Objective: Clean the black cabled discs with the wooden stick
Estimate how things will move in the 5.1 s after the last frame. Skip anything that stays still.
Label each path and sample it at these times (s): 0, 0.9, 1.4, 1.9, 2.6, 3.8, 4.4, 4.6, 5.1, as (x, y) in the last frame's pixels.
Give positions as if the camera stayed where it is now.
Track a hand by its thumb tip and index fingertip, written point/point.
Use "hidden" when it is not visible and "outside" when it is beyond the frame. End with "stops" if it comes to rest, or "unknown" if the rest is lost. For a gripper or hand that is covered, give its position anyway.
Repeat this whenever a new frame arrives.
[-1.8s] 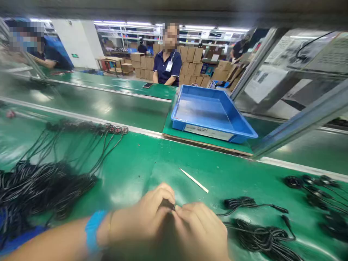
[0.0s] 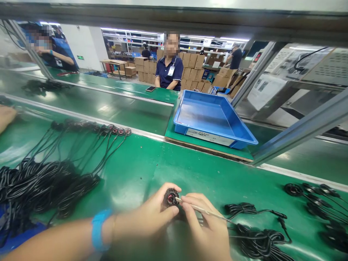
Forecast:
wooden stick: (201, 210) (193, 198) (199, 201) (195, 212) (198, 204) (191, 202) (196, 208) (194, 208) (198, 206)
black cabled disc: (172, 198) (172, 205) (172, 202) (171, 204) (172, 205) (171, 209) (170, 201) stops
left hand: (179, 211)/(181, 193) (178, 216)/(181, 206) (182, 214)/(179, 202) (177, 218)/(181, 205) (178, 218)/(179, 206) (178, 221)/(179, 211) (180, 212)/(179, 201) stops
right hand: (186, 204)/(181, 200) (181, 200)/(176, 202) (186, 201)/(181, 199) (183, 208)/(176, 206) (187, 206)/(182, 204) (180, 205)/(177, 204) (183, 206)/(179, 202) (182, 205)/(177, 202) (184, 207)/(179, 205)

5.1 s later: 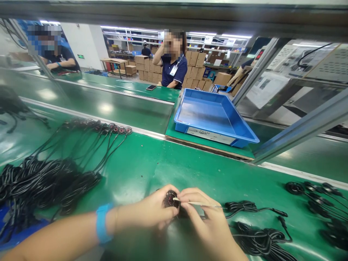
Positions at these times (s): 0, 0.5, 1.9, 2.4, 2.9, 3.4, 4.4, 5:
wooden stick: (198, 204) (193, 204) (190, 196) (194, 194) (185, 195) (195, 209) (200, 199) (183, 198)
left hand: (179, 211)/(179, 201) (178, 214)/(178, 205) (176, 215)/(179, 205) (179, 214)/(179, 201) (176, 214)/(179, 202) (177, 218)/(176, 205) (179, 209)/(179, 196) (178, 208)/(180, 200)
right hand: (184, 205)/(179, 203) (180, 204)/(175, 204) (180, 199)/(176, 199) (183, 197)/(179, 195) (178, 198)/(172, 199) (180, 205)/(174, 210) (186, 199)/(182, 195) (176, 200)/(171, 197)

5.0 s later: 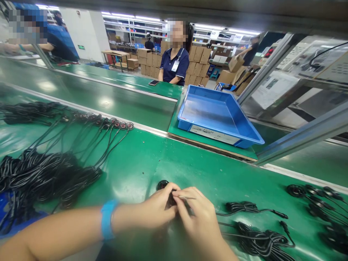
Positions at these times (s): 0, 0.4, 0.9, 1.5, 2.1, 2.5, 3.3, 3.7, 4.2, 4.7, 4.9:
wooden stick: (186, 197) (197, 196) (206, 184) (207, 176) (207, 179) (202, 179) (192, 196) stops
black cabled disc: (172, 199) (173, 193) (173, 196) (173, 193) (173, 194) (174, 196) (172, 191) (173, 193) stops
left hand: (180, 207)/(182, 198) (183, 203)/(183, 191) (180, 209)/(182, 193) (181, 208)/(181, 189) (181, 210)/(182, 192) (182, 212)/(183, 195) (183, 202)/(181, 189) (183, 205)/(181, 192) stops
right hand: (178, 199)/(173, 196) (184, 196)/(181, 193) (194, 186)/(191, 180) (211, 185)/(202, 179) (191, 199)/(175, 194) (209, 183)/(203, 179) (201, 204)/(191, 189) (195, 202)/(187, 189) stops

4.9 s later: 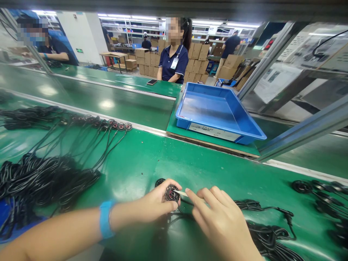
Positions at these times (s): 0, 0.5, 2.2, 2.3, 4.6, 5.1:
wooden stick: (189, 196) (210, 183) (283, 219) stops
black cabled disc: (172, 194) (171, 193) (222, 215) (243, 219) hidden hidden
black cabled disc: (160, 184) (160, 184) (221, 212) (241, 214) hidden hidden
bunch of black cabled discs: (69, 170) (69, 170) hidden hidden (49, 166) (60, 161)
right hand: (195, 201)/(187, 191) (207, 191)/(203, 187) outside outside unknown

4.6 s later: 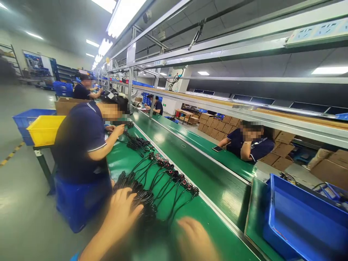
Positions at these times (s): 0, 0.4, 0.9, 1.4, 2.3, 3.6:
bunch of black cabled discs: (152, 207) (156, 205) (155, 215) (169, 220) (191, 255) outside
left hand: (140, 205)/(138, 195) (148, 216)/(146, 211) (145, 228)/(143, 215) (162, 226)/(162, 223) (172, 186)/(169, 188) (216, 219)/(218, 225)

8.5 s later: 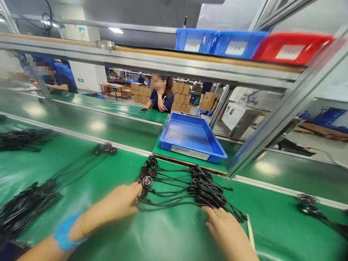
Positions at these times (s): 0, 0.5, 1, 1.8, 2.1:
black cabled disc: (140, 193) (136, 210) (143, 206) (154, 201) (154, 203)
left hand: (133, 205)/(139, 199) (134, 216)/(143, 216) (139, 218)/(153, 200) (155, 207)/(157, 195) (155, 199)/(162, 197)
right hand: (212, 222)/(203, 213) (217, 235)/(213, 224) (171, 231)/(168, 211) unknown

